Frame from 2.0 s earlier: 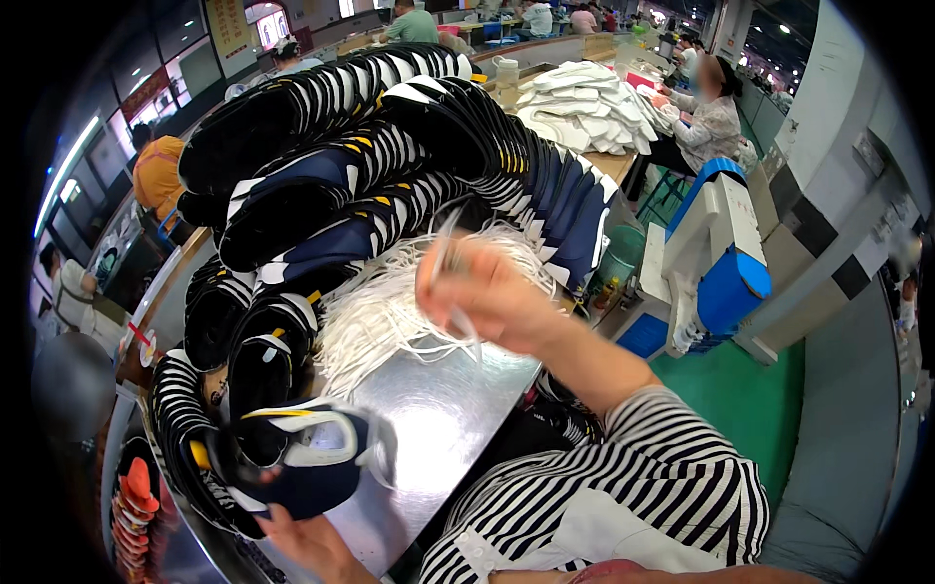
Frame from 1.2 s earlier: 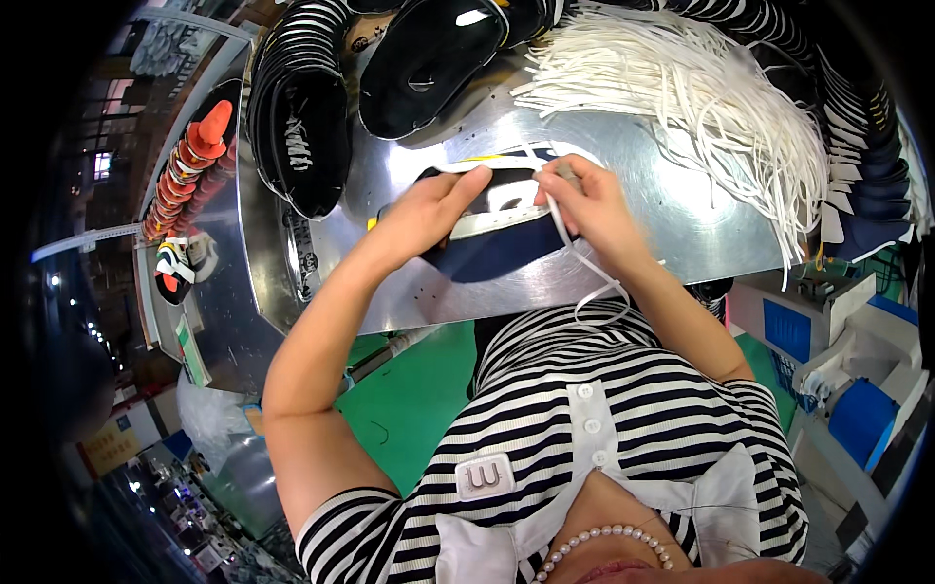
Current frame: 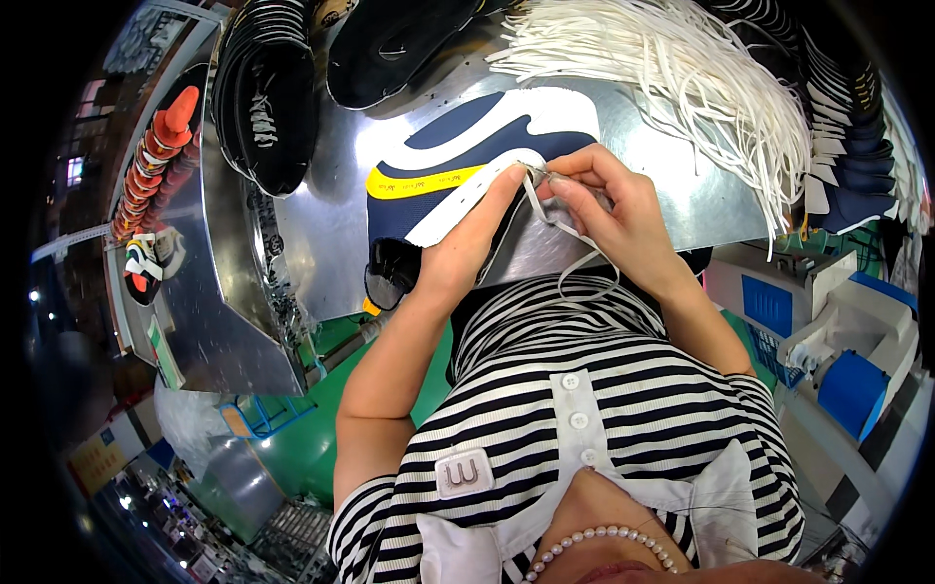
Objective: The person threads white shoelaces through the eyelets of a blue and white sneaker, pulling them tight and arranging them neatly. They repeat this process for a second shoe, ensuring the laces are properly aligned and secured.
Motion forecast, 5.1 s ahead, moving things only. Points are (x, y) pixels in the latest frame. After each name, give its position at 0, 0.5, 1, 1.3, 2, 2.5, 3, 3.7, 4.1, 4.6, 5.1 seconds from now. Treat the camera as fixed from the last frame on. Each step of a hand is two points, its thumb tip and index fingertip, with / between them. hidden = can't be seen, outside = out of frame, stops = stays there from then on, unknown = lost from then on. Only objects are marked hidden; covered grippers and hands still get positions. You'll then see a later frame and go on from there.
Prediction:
navy and white sneaker upper: (467, 168) (465, 168) (488, 141) (501, 126) (502, 87) (496, 168) (514, 190) (522, 167) (520, 154) (507, 169) (505, 168)
white shoelace: (567, 231) (572, 229) (586, 212) (582, 213) (559, 176) (599, 170) (557, 178) (566, 193) (555, 185) (565, 180) (563, 199)
lacing hook with gray handle: (573, 184) (571, 162) (627, 90) (599, 161) (590, 202) (664, 210) (566, 136) (586, 190) (603, 165) (626, 131) (635, 154)
left hand: (518, 174)/(516, 162) (507, 175)/(512, 166) (508, 186)/(495, 162) (519, 175)/(508, 156) (492, 130)/(469, 105) (500, 200)/(489, 173) (535, 170)/(518, 165) (529, 167)/(515, 163) (529, 193)/(538, 175) (515, 193)/(512, 191) (513, 202)/(507, 192)
right hand: (556, 187)/(551, 176) (581, 163)/(580, 141) (595, 99)/(605, 90) (565, 174)/(570, 174) (565, 223)/(576, 221) (618, 224)/(611, 211) (543, 142)/(542, 120) (577, 187)/(579, 189) (567, 191)/(571, 183) (616, 171)/(607, 108) (614, 173)/(598, 119)

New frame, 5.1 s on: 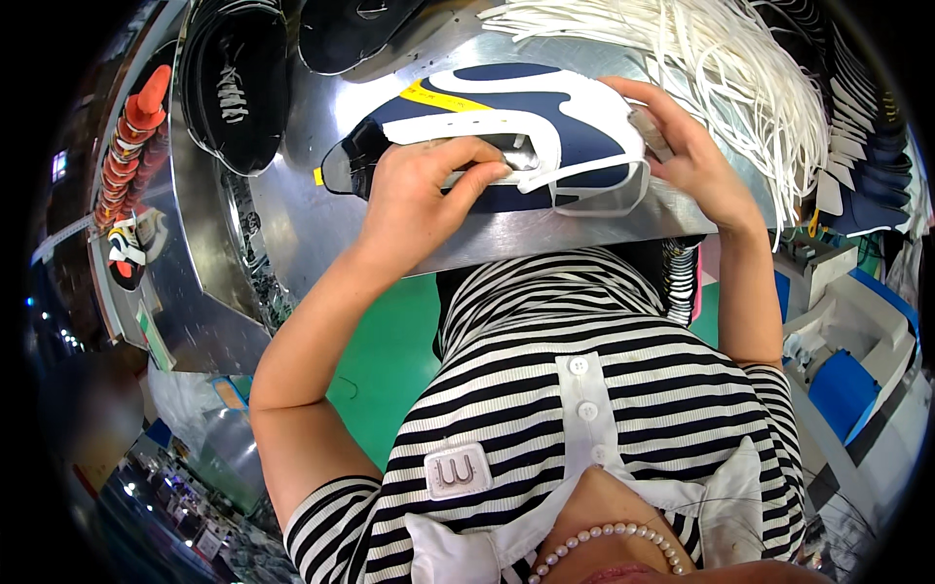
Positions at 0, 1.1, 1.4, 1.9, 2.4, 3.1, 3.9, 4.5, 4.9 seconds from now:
navy and white sneaker upper: (497, 139) (513, 159) (521, 142) (526, 130) (525, 124) (520, 132) (526, 128) (517, 139) (508, 149)
white shoelace: (562, 175) (547, 213) (469, 142) (601, 146) (567, 118) (566, 139) (572, 158) (561, 144) (561, 153)
lacing hook with gray handle: (647, 131) (636, 147) (671, 125) (670, 110) (628, 109) (610, 127) (581, 96) (561, 77) (574, 67)
left hand: (506, 178)/(499, 165) (522, 165)/(521, 161) (268, 155)/(261, 145) (513, 131)/(503, 116) (525, 133)/(497, 107) (548, 113)/(529, 106) (542, 125)/(542, 148) (542, 139)/(535, 135) (459, 196)/(448, 177)
right hand: (622, 151)/(607, 87) (595, 167)/(600, 133) (638, 136)/(630, 103) (644, 106)/(660, 90) (589, 107)/(581, 93) (581, 127)/(590, 108) (585, 119)/(590, 120) (560, 84)/(562, 71) (578, 70)/(579, 61)

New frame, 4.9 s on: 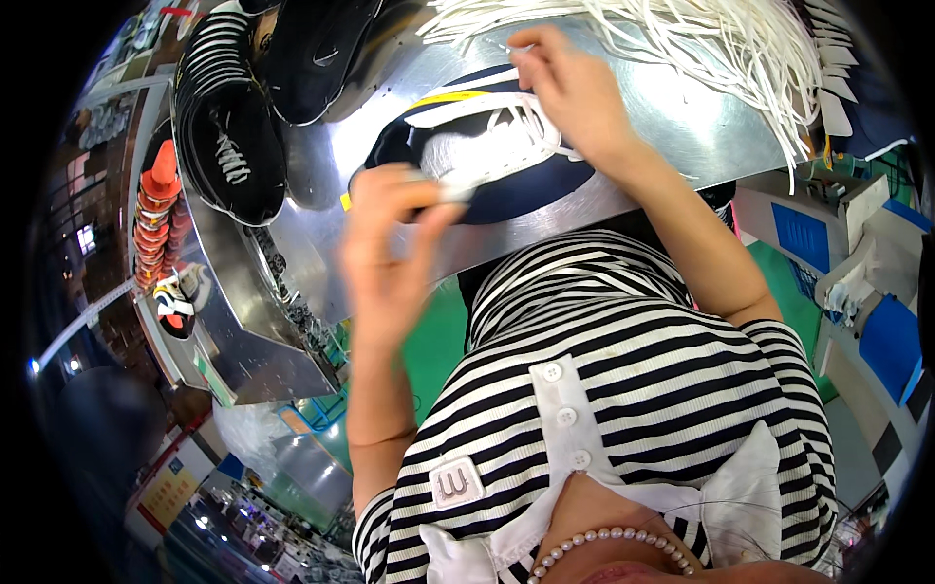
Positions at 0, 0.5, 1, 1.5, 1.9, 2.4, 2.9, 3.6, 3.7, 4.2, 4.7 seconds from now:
navy and white sneaker upper: (475, 150) (482, 143) (463, 142) (468, 142) (481, 145) (494, 167) (485, 197) (474, 183) (469, 182) (487, 155) (487, 149)
white shoelace: (504, 143) (513, 131) (499, 130) (500, 120) (512, 165) (531, 163) (513, 193) (522, 193) (511, 195) (523, 148) (500, 138)
lacing hook with gray handle: (514, 53) (558, 170) (526, 168) (541, 158) (556, 148) (614, 8) (514, 141) (533, 161) (512, 158) (589, 133) (563, 107)
left hand: (417, 209)/(401, 195) (495, 169)/(468, 152) (495, 178)/(472, 165) (496, 184)/(492, 160) (515, 199)/(498, 185) (516, 218)/(494, 196) (485, 172)/(446, 146) (482, 175)/(442, 139) (483, 178)/(450, 141) (474, 150)/(435, 113) (397, 174)/(394, 125)
right hand: (517, 55)/(519, 46) (553, 177)/(553, 157) (518, 166)/(526, 158) (505, 166)/(520, 147) (533, 166)/(526, 149) (529, 73)/(508, 51) (489, 156)/(475, 139) (513, 168)/(515, 137) (509, 166)/(505, 134) (562, 146)/(570, 124) (546, 112)/(555, 103)

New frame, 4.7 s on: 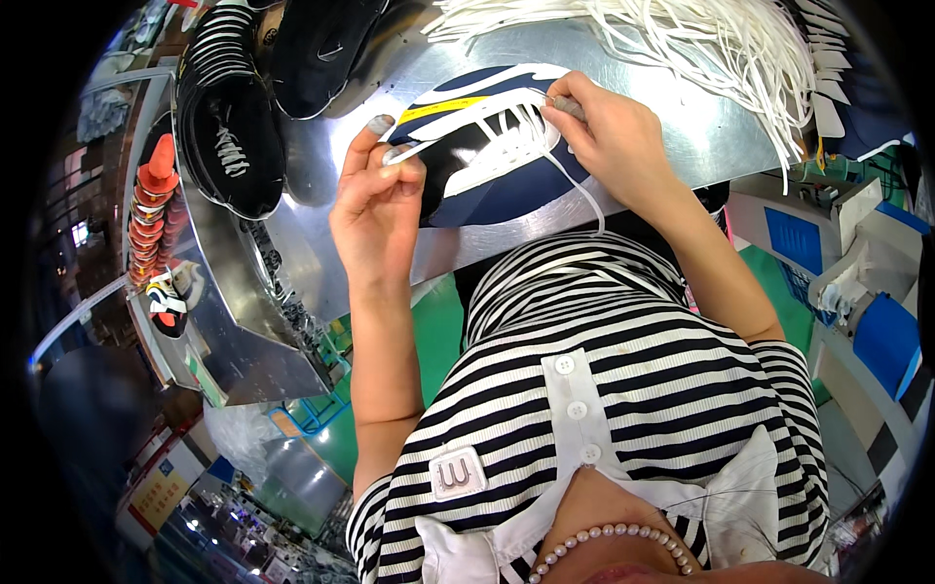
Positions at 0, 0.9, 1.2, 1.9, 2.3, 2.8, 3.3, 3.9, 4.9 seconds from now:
navy and white sneaker upper: (489, 146) (472, 125) (494, 103) (480, 61) (493, 127) (487, 133) (493, 136) (495, 149) (489, 159)
white shoelace: (504, 134) (510, 118) (505, 123) (486, 108) (532, 132) (527, 135) (539, 125) (527, 136) (522, 160)
lacing hook with gray handle: (565, 107) (599, 206) (588, 207) (559, 209) (582, 117) (558, 128) (591, 170) hidden hidden
left hand: (401, 167)/(400, 119) (508, 147)/(491, 128) (518, 154)/(508, 143) (456, 140)/(446, 125) (499, 158)/(502, 134) (529, 166)/(513, 143) (533, 160)/(507, 143) (536, 184)/(520, 173) (508, 193)/(502, 189)
right hand: (549, 111)/(557, 103) (566, 210)/(563, 196) (528, 150)/(532, 140) (529, 240)/(535, 237) (547, 130)/(539, 118) (532, 136)/(538, 116) (568, 172)/(579, 158) (540, 164)/(555, 152) (524, 78)/(506, 57)

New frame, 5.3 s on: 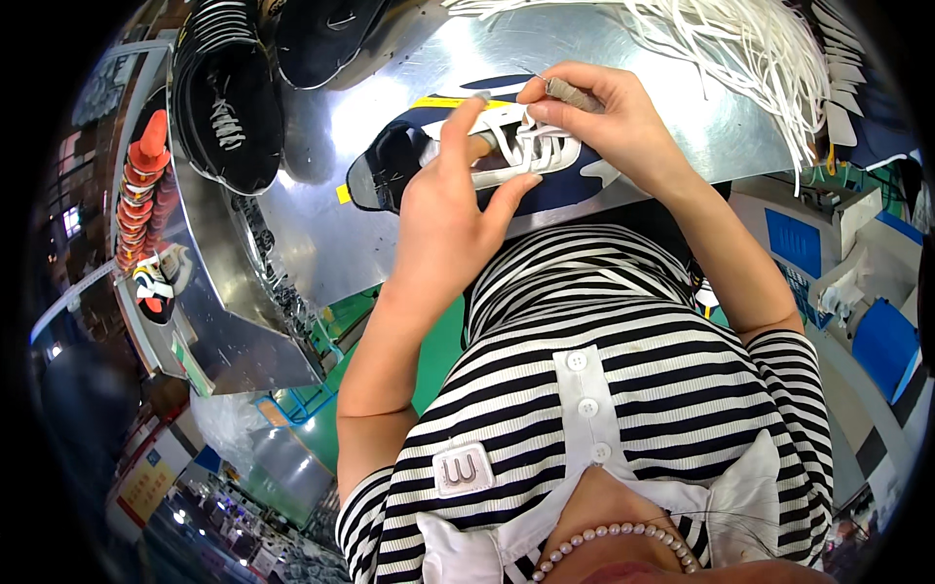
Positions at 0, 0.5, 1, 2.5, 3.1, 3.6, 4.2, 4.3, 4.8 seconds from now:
navy and white sneaker upper: (489, 149) (487, 153) (493, 150) (492, 149) (502, 135) (490, 138) (490, 134) (490, 135) (495, 142)
white shoelace: (526, 143) (530, 138) (537, 146) (518, 147) (534, 139) (519, 123) (524, 122) (523, 121) (527, 129)
lacing hook with gray handle: (571, 95) (547, 79) (577, 115) hidden (583, 171) (556, 136) (571, 178) (567, 176) (574, 137)
left hand: (525, 174)/(484, 108) (506, 118)/(469, 101) (509, 135)/(467, 102) (485, 121)/(475, 100) (501, 174)/(471, 141) (505, 169)/(489, 150) (510, 167)/(485, 151) (510, 167)/(487, 152) (530, 200)/(521, 172)
right hand: (536, 113)/(527, 106) (515, 103)/(514, 99) (555, 120)/(558, 113) (526, 185)/(514, 178) (551, 177)/(554, 171) (513, 144)/(519, 143) (545, 180)/(561, 175) (542, 178)/(558, 175) (533, 176)/(544, 176)

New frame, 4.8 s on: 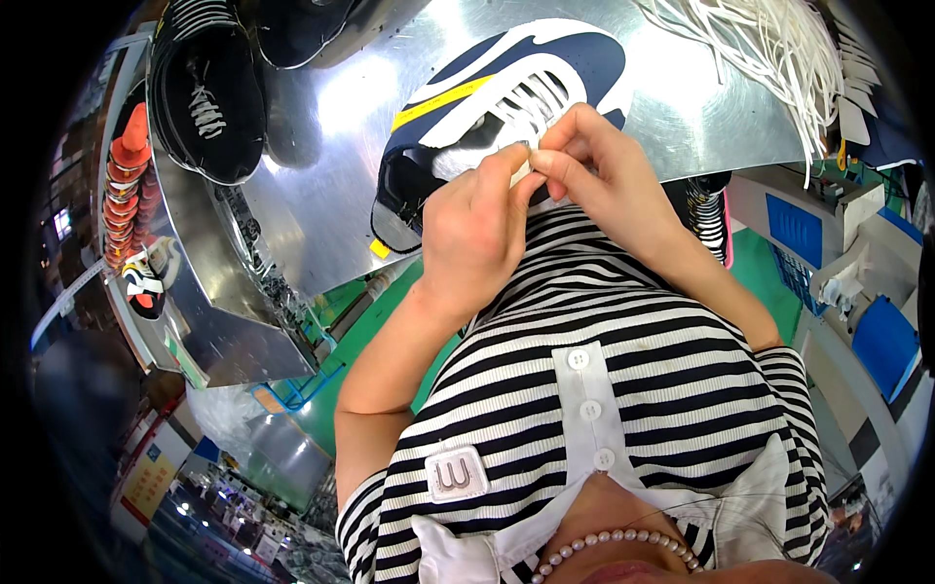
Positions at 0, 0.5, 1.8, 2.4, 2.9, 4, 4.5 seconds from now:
navy and white sneaker upper: (494, 120) (497, 144) (509, 157) (512, 152) (502, 153) (194, 140) (194, 140)
white shoelace: (529, 105) (540, 134) (540, 144) (544, 132) (545, 127) (205, 133) (205, 133)
lacing hook with gray handle: (580, 114) (586, 74) (575, 90) (600, 93) (615, 81) outside outside
navy and white sneaker upper: (304, 26) (304, 26) (304, 26) (304, 26) (304, 26) outside (238, 24)
left hand: (532, 182)/(522, 153) (526, 196)/(514, 171) (505, 197)/(506, 190) (493, 164)/(469, 101) (464, 266)/(460, 242) (301, 20)/(292, 5) (248, 74)/(213, 63)
right hand: (535, 157)/(547, 157) (568, 76)/(567, 60) (572, 115)/(567, 95) (581, 112)/(586, 101) (582, 81)/(593, 69) outside outside

